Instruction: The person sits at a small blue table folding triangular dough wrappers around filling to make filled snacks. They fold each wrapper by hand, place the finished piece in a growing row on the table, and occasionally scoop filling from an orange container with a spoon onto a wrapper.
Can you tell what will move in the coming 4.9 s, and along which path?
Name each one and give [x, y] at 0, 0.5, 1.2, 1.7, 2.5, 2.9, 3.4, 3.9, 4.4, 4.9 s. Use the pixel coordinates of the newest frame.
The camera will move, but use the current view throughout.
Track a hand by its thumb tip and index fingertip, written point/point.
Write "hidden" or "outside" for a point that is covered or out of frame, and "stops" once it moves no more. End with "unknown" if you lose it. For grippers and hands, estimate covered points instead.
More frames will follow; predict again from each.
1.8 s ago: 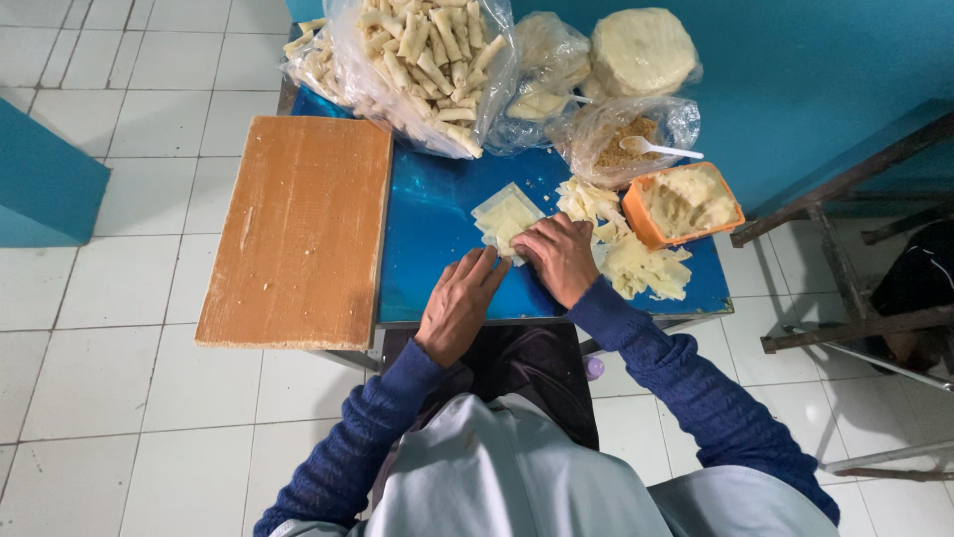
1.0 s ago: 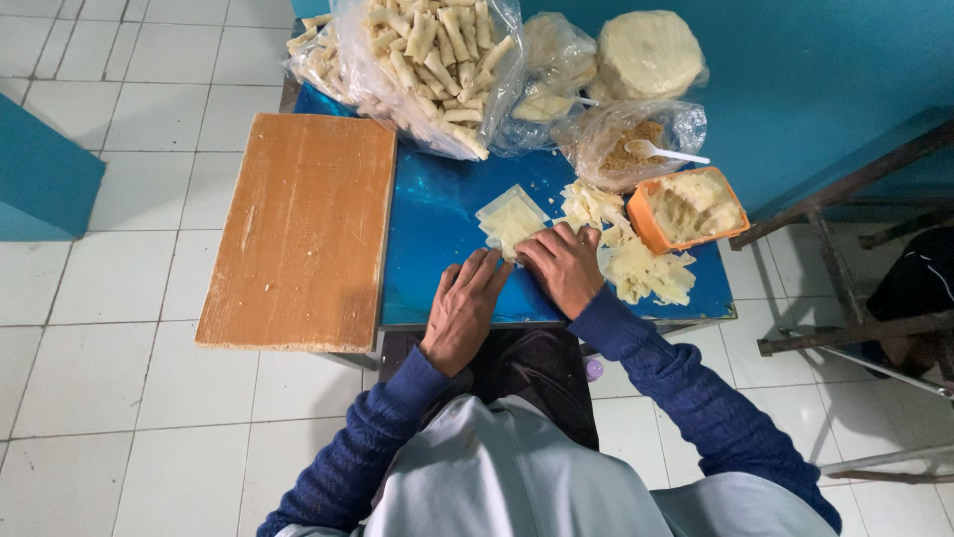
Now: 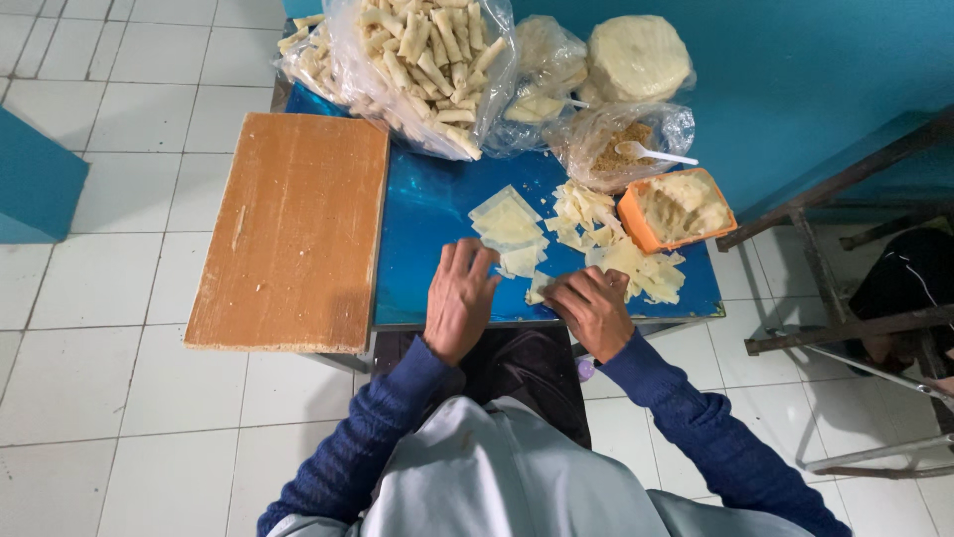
white plastic spoon: [656, 154] [656, 154] [656, 154] [656, 154] [634, 150] [631, 148] [616, 156] [625, 158] [528, 235] [530, 239]
dough wrapper rolled around filling: [538, 288] [533, 299] [526, 292] [540, 253] hidden hidden hidden hidden hidden hidden
dough wrapper rolled around filling: [519, 257] [519, 257] [519, 257] [519, 250] [548, 234] [514, 229] [511, 227] [508, 233] stops
left hand: [502, 282]/[501, 260] [528, 311]/[527, 299] [496, 283]/[498, 264] [504, 262]/[503, 258] [529, 226]/[529, 223] [498, 246]/[492, 220] [505, 258]/[522, 244] [477, 248]/[468, 231] [485, 247]/[474, 237] [486, 242]/[480, 236]
right hand: [546, 300]/[549, 294] [543, 315]/[546, 305] [566, 306]/[536, 282] [562, 256]/[551, 235] [645, 137]/[635, 138] [646, 133]/[645, 141] [611, 150]/[611, 151] [634, 159]/[630, 155] [535, 236]/[531, 234] [546, 241]/[533, 233]

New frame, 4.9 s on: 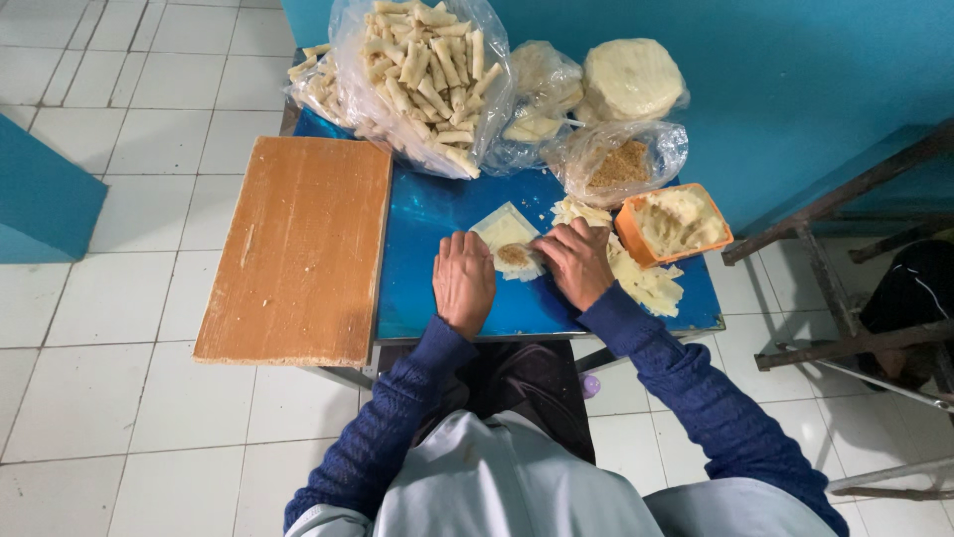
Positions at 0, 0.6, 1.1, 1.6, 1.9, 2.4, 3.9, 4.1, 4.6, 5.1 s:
white plastic spoon: [531, 254] [637, 165] [631, 175] stops
dough wrapper rolled around filling: [513, 252] [515, 253] [515, 254] [512, 251] [512, 251] [513, 249] [509, 238] [508, 236] [505, 223] [523, 210]
left hand: [488, 257]/[482, 251] [492, 261]/[488, 246] [498, 262]/[490, 245] [501, 263]/[494, 243] [512, 276]/[500, 246] [503, 248]/[503, 247] [501, 248]/[500, 243] [499, 246]/[495, 243] [495, 270]/[500, 247] [492, 273]/[502, 245]
right hand: [547, 256]/[534, 248] [653, 171]/[647, 177] [547, 260]/[551, 250] [537, 257]/[530, 245] [529, 270]/[527, 259] [524, 248]/[526, 243] [513, 256]/[514, 243] [516, 251]/[513, 241] [530, 226]/[501, 194] [520, 209]/[520, 167]

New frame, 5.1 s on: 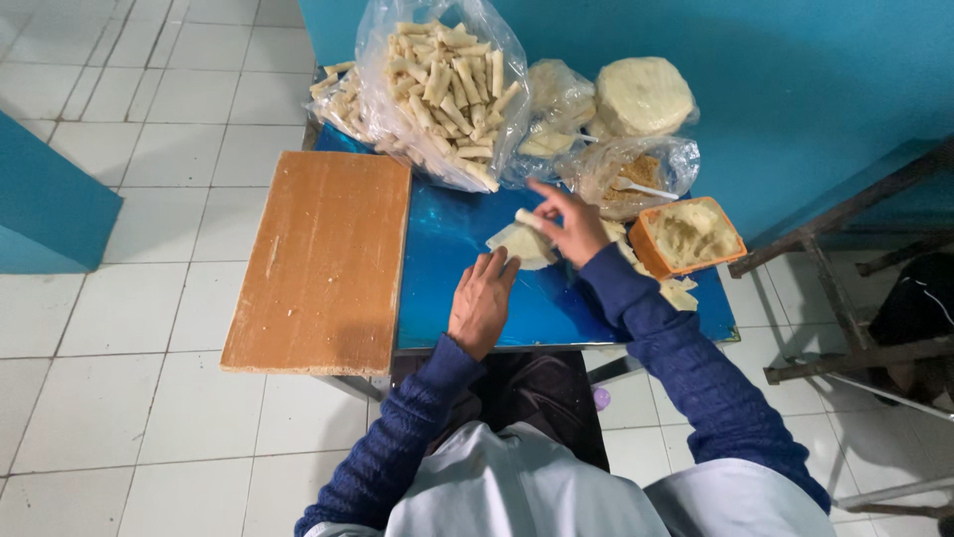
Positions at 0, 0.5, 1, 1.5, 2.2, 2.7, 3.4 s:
white plastic spoon: [645, 188] [645, 188] [631, 188] [653, 172] [693, 182] [645, 167] hidden
left hand: [505, 284]/[515, 257] [509, 284]/[518, 261] [509, 285]/[512, 261] [511, 280]/[504, 272] [505, 284]/[496, 274] [510, 281]/[506, 271] [575, 202]/[580, 176]
right hand: [531, 221]/[532, 181] [605, 54]/[592, 61] [641, 188]/[645, 184] [680, 183]/[677, 184] [703, 181]/[701, 177] [648, 160]/[641, 165] [625, 157]/[620, 153]

